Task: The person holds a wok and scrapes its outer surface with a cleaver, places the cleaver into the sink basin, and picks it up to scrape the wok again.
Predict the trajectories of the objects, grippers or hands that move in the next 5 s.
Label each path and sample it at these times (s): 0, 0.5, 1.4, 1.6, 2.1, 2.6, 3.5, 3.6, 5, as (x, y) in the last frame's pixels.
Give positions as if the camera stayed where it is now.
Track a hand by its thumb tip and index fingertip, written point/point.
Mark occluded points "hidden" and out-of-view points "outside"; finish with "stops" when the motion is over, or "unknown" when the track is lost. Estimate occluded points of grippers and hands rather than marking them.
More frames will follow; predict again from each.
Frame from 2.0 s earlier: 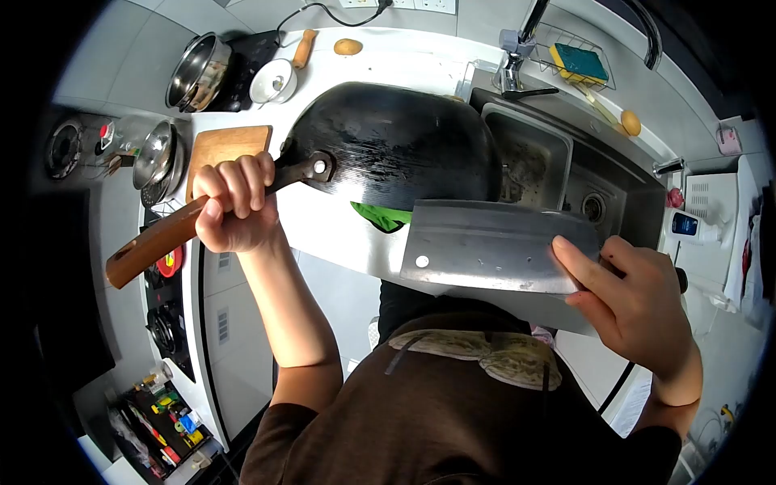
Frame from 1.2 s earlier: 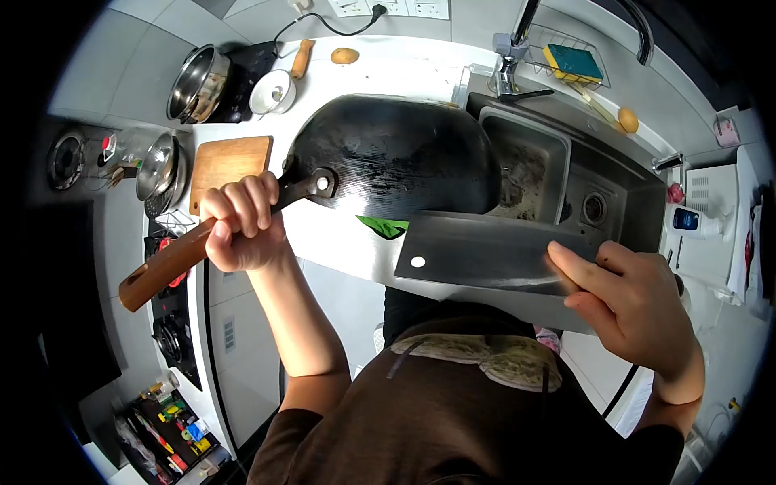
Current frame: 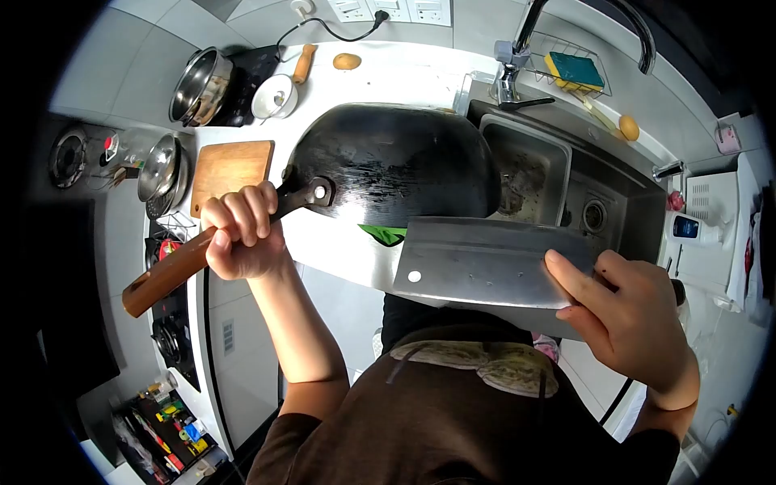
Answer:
black wok with wooden handle: (388, 164) (385, 162) (385, 161) (386, 161) (385, 160) (383, 146) (379, 159) (379, 159) (390, 154)
steel cleaver: (495, 262) (506, 247) (508, 240) (503, 240) (512, 240) (513, 238) (491, 248) (488, 248) (496, 254)
left hand: (219, 233)/(229, 237) (213, 222)/(222, 227) (218, 221)/(225, 224) (219, 220)/(226, 223) (214, 217)/(223, 219) (165, 217)/(205, 181) (196, 140)/(206, 151) (197, 139)/(206, 151) (210, 113)/(216, 127)
right hand: (565, 319)/(560, 260) (572, 293)/(569, 242) (577, 295)/(565, 235) (575, 298)/(565, 237) (578, 292)/(569, 238) (563, 287)/(565, 246) (537, 300)/(540, 260) (536, 300)/(538, 260) (550, 303)/(549, 258)

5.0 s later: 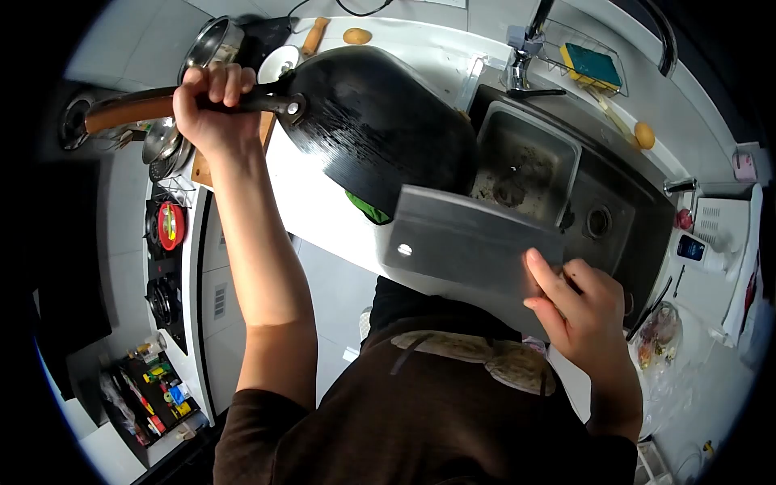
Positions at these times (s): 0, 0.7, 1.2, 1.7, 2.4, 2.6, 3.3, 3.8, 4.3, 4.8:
black wok with wooden handle: (373, 126) (366, 123) (363, 130) (359, 133) (356, 139) (356, 141) (361, 137) (365, 133) stops
steel cleaver: (475, 241) (461, 241) (447, 243) (449, 254) (459, 264) (482, 257) (474, 242) (481, 240) (477, 240) (474, 244)
left hand: (197, 78)/(201, 91) (195, 86)/(201, 98) (193, 104)/(197, 114) (191, 115)/(198, 121) (191, 118)/(196, 127) (185, 115)/(195, 123) (188, 102)/(193, 115) (191, 92)/(196, 108) stops
right hand: (529, 304)/(533, 254) (521, 314)/(528, 261) (512, 322)/(519, 267) (510, 333)/(517, 275) (518, 342)/(527, 287) (532, 330)/(542, 283) (524, 306)/(524, 264) (538, 303)/(534, 257) (537, 305)/(533, 257) (537, 315)/(535, 265)

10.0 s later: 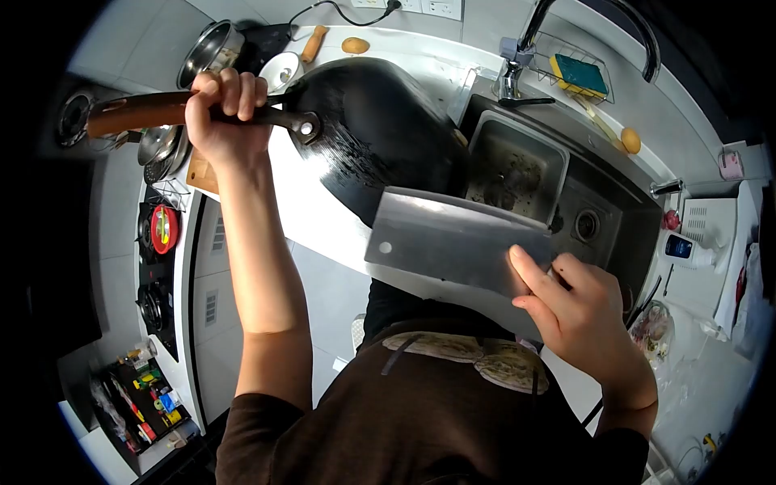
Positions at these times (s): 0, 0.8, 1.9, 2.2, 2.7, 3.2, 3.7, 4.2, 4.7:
black wok with wooden handle: (372, 133) (374, 138) (370, 137) (361, 144) (372, 133) stops
steel cleaver: (462, 240) (461, 247) (446, 241) (497, 184) (478, 236) (480, 230) (482, 226) (478, 227) (470, 227)
left hand: (210, 87)/(216, 103) (212, 93)/(218, 107) (204, 119)/(211, 137) (201, 109)/(208, 122) (207, 80)/(210, 95) (208, 74)/(211, 89) stops
right hand: (524, 309)/(524, 257) (525, 315)/(525, 263) (513, 306)/(515, 255) (555, 269)/(558, 223) (528, 293)/(530, 248) (533, 288)/(531, 238) (537, 286)/(533, 233) (536, 285)/(532, 233) (534, 291)/(532, 236)

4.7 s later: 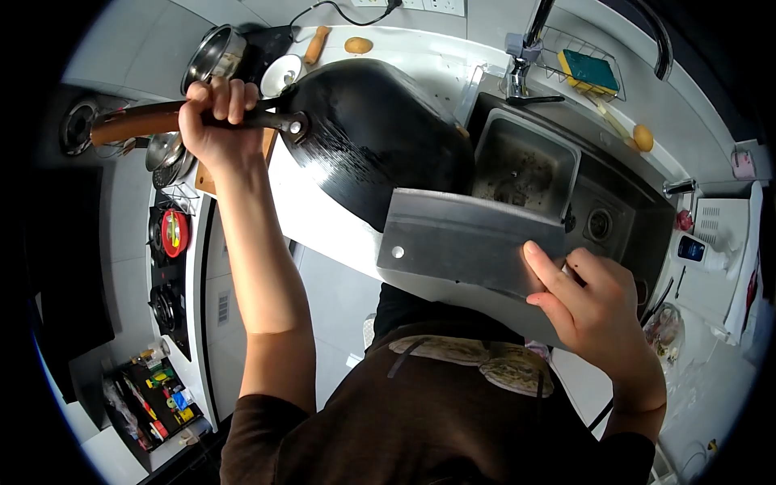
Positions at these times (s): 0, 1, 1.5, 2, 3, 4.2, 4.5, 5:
black wok with wooden handle: (373, 139) (368, 139) (361, 143) (363, 140) (364, 146) (363, 156) (364, 158) (411, 134)
steel cleaver: (473, 240) (455, 251) (455, 249) (453, 248) (444, 265) (442, 274) (515, 183) (513, 237)
left hand: (200, 95)/(205, 106) (201, 106)/(207, 124) (197, 113)/(203, 123) (200, 109)/(204, 128) (198, 125)/(205, 145) (193, 157)/(201, 166) (191, 138)/(199, 153) (197, 108)/(210, 126)
right hand: (538, 306)/(536, 251) (529, 322)/(528, 264) (528, 316)/(527, 260) (530, 321)/(529, 259) (522, 326)/(524, 273) (514, 329)/(518, 279) (562, 271)/(570, 228) (538, 270)/(533, 246)

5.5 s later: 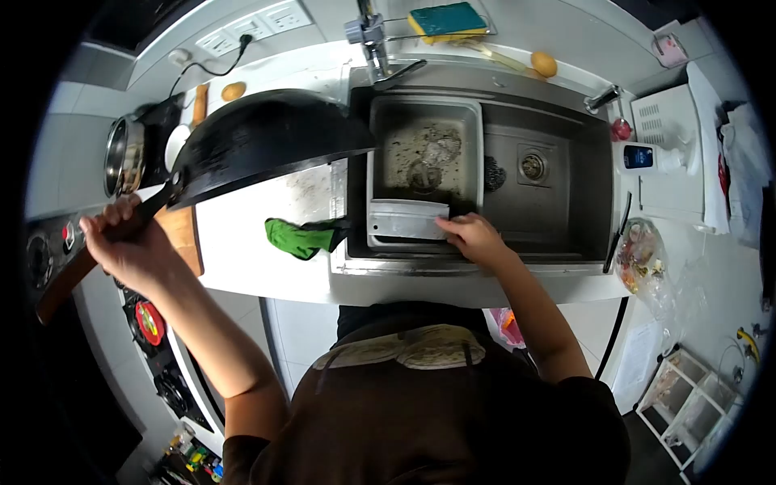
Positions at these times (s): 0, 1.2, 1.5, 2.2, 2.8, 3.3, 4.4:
black wok with wooden handle: (261, 143) (282, 103) (272, 124) (250, 190) (239, 216) (237, 217) (246, 198)
steel cleaver: (411, 221) (412, 222) (412, 222) (412, 222) (410, 221) (418, 205) (451, 159)
gray scouring cloth: (441, 148) (333, 121) (397, 139) (416, 172) stops
left hand: (84, 225)/(103, 228) (189, 91)/(194, 137) (111, 146)/(132, 186) (102, 263)/(117, 273) (110, 296)/(133, 300) (113, 295)/(135, 300) (108, 279)/(130, 289)
right hand: (454, 235)/(442, 217) (368, 131)/(357, 116) (425, 153)/(423, 152) (447, 182)/(445, 176) (449, 240)/(452, 229) (458, 232)/(452, 217) (462, 197)/(469, 192)

